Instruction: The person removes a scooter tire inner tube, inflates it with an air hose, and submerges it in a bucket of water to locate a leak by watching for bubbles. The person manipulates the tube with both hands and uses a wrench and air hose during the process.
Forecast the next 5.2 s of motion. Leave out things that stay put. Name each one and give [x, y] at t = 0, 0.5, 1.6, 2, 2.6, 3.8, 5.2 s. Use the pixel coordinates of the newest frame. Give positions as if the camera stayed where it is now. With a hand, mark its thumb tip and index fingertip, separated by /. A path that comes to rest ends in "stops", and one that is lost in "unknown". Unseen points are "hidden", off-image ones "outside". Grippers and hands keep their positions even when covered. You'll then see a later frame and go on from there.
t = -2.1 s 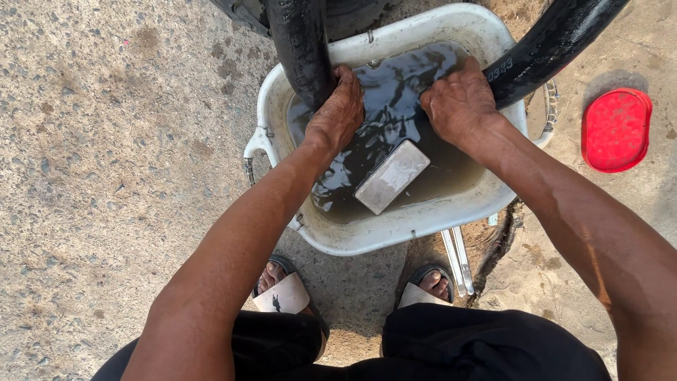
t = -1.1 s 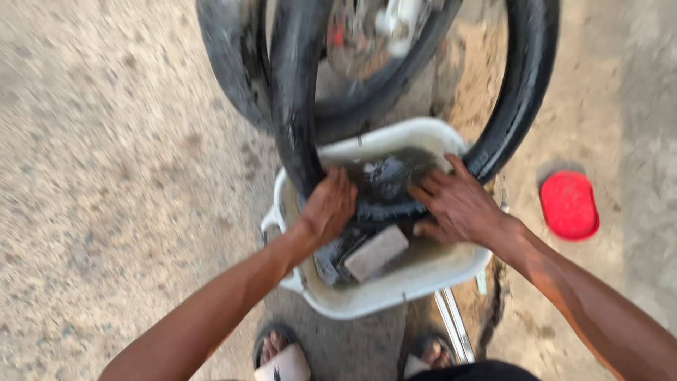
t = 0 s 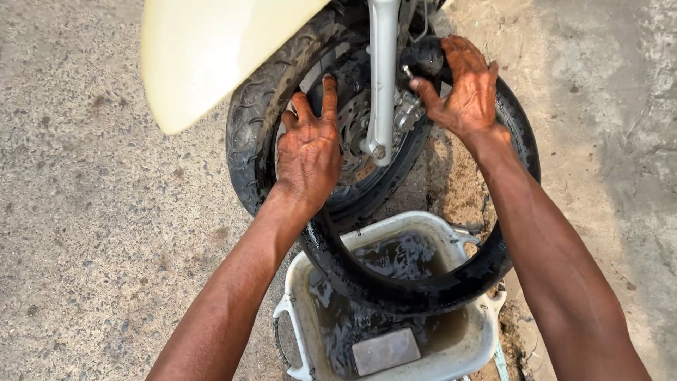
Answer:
black rubber inner tube: [407, 296] [409, 304] [404, 300] [395, 309] [400, 305] [388, 284] [389, 283]
left hand: [323, 149]/[324, 82] [326, 154]/[331, 83] [301, 178]/[301, 110] [285, 200]/[283, 142] [317, 249]/[316, 222] [342, 287]/[340, 267] [369, 301]/[367, 284]
right hand: [414, 89]/[448, 44] [416, 71]/[435, 36] [438, 74]/[466, 47] [434, 73]/[454, 44] [470, 306]/[453, 268] [426, 279]/[437, 275] [407, 283]/[410, 284]

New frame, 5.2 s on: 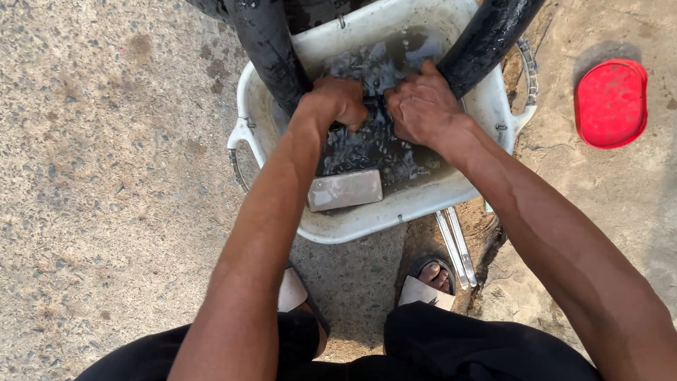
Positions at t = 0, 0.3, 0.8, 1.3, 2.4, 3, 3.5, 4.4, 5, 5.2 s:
black rubber inner tube: [376, 108] [375, 105] [375, 112] [369, 112] [394, 88] [467, 83] [452, 95] [438, 99] [379, 106] [376, 110]
left hand: [351, 130]/[348, 112] [356, 132]/[351, 109] [364, 129]/[357, 128] [355, 135]/[353, 133] [417, 75]/[409, 86] [474, 73]/[448, 89] [465, 100]/[435, 105] [458, 101]/[422, 106] [378, 131]/[347, 110] [346, 132]/[363, 81]
right hand: [398, 106]/[402, 107] [402, 109]/[401, 104] [396, 105]/[400, 96] [395, 112]/[393, 100] [442, 121]/[433, 48] [460, 126]/[491, 116] [449, 136]/[462, 136] [440, 134]/[445, 136] [404, 128]/[395, 79] [410, 125]/[400, 84]

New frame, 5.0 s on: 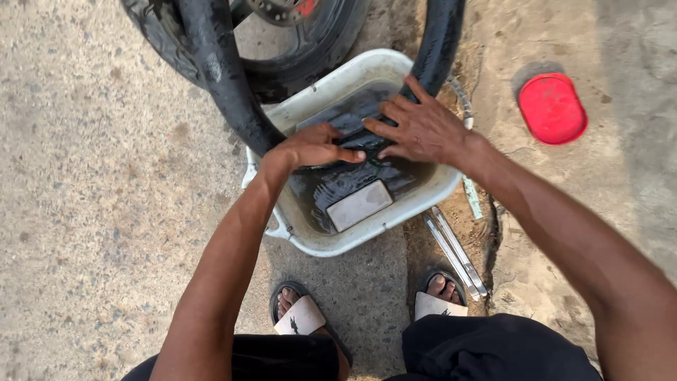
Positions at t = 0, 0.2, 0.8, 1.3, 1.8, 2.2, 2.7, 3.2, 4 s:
black rubber inner tube: [360, 143] [359, 146] [356, 139] [354, 141] [352, 139] [295, 142] [354, 143] [311, 147] [353, 144]
left hand: [362, 162]/[339, 152] [338, 167]/[343, 126] [346, 159]/[331, 150] [343, 154]/[333, 146] [341, 155]/[332, 147] [345, 168]/[346, 130] [368, 160]/[343, 142] [336, 172]/[341, 144] [352, 171]/[335, 150]
right hand: [382, 156]/[366, 120] [391, 155]/[376, 125] [378, 130]/[384, 129] [373, 135]/[375, 128] [372, 136]/[373, 130] [366, 143]/[366, 143] [393, 170]/[388, 170] [384, 156]/[381, 157] [398, 202]/[402, 209]

